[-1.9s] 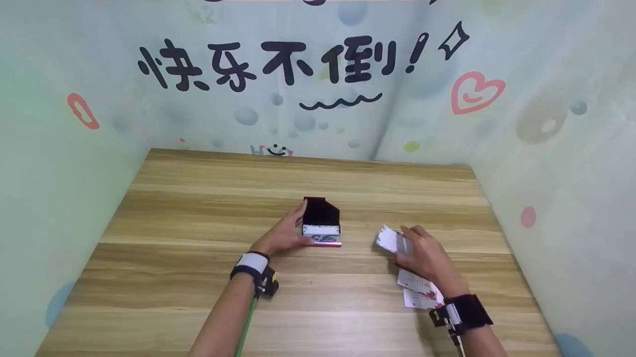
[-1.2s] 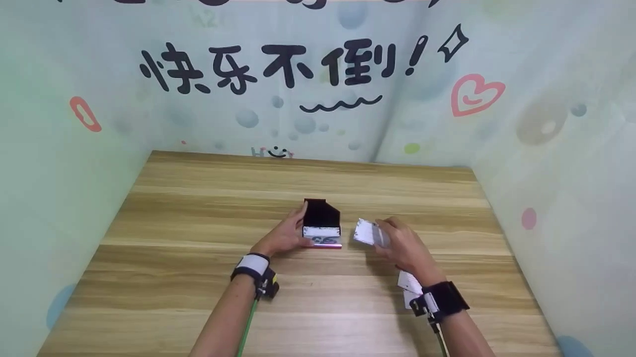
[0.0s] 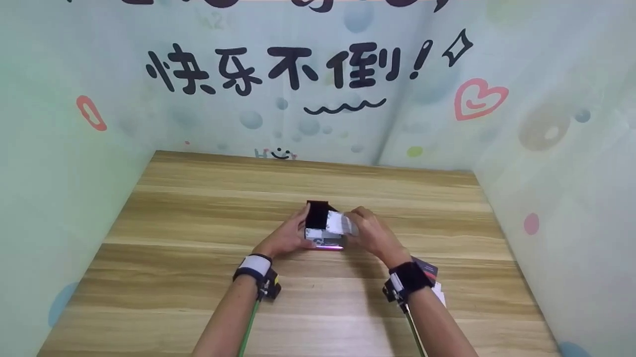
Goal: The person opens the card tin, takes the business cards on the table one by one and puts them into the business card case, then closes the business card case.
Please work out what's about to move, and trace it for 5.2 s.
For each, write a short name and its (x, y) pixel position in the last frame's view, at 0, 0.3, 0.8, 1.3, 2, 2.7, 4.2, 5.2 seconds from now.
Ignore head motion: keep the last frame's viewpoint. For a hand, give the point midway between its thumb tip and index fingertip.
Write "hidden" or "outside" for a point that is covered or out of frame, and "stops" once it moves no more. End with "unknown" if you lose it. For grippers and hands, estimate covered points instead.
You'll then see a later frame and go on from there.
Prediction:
white business card with dark markings: (342, 224) (335, 222) (326, 224) (323, 227) (322, 228) (322, 231) stops
right hand: (344, 218) (335, 217) (327, 220) (325, 222) (323, 223) (321, 230) (316, 232) (320, 237)

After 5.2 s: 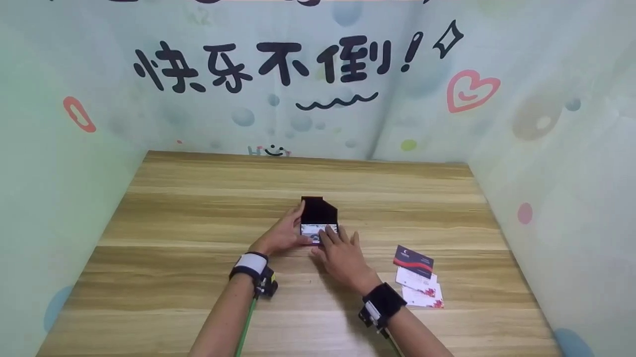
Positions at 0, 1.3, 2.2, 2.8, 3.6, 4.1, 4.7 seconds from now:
dark business card with red stripe: (413, 262) hidden (414, 261) (413, 262) (411, 261) (405, 258) (388, 242)
right hand: (315, 233) (381, 245) (416, 258) (416, 261) (418, 259) (412, 255) (396, 237)

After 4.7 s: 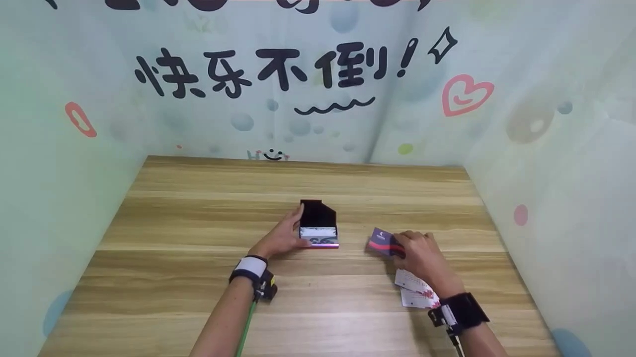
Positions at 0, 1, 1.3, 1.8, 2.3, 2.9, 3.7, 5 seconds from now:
dark business card with red stripe: (387, 244) (360, 230) (354, 227) (341, 222) (328, 220) (320, 223) (317, 224) (316, 227)
right hand: (394, 239) (364, 227) (357, 223) (344, 220) (333, 216) (325, 218) (321, 219) (324, 226)

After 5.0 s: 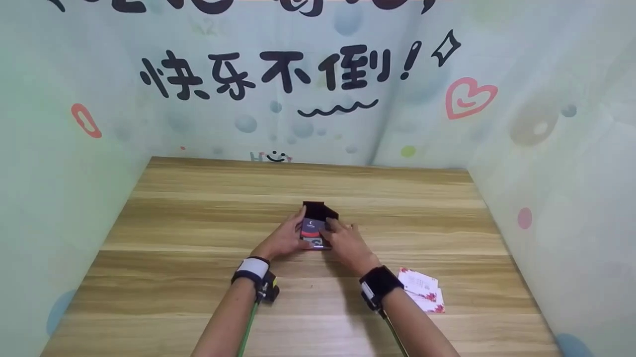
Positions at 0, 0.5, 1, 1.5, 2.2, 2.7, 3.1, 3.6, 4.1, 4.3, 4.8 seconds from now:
right hand: (326, 228) (322, 220) (323, 217) (324, 216) (323, 225) (323, 229) (324, 227) (346, 231) (376, 248) (389, 255) (410, 277)

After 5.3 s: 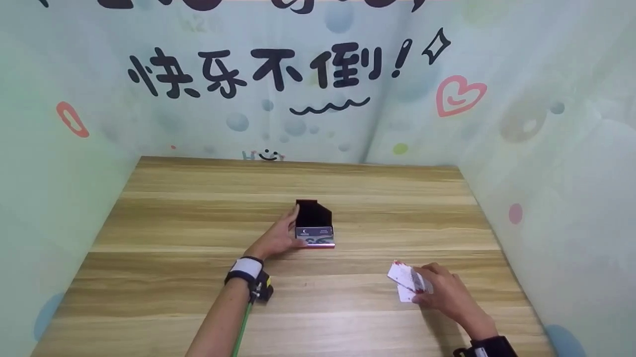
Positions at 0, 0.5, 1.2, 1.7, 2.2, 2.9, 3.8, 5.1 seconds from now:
white business card with red flowers: (407, 279) (406, 278) (406, 277) (404, 264) (390, 251) (370, 228) (342, 218) (315, 222)
right hand: (412, 277) (413, 274) (414, 274) (410, 263) (396, 247) (378, 225) (350, 216) (321, 220)

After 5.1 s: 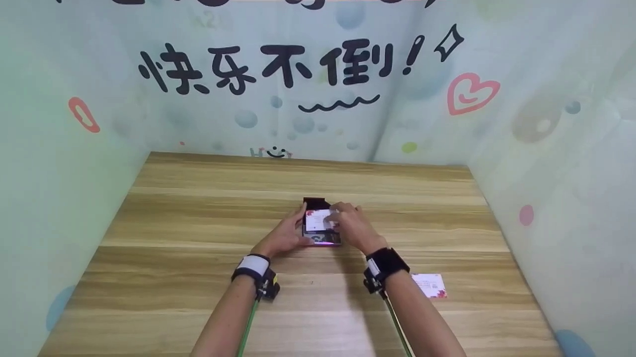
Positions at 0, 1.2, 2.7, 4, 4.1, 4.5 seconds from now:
right hand: (329, 218) (326, 226) (328, 233) (392, 257) (399, 259) (418, 273)

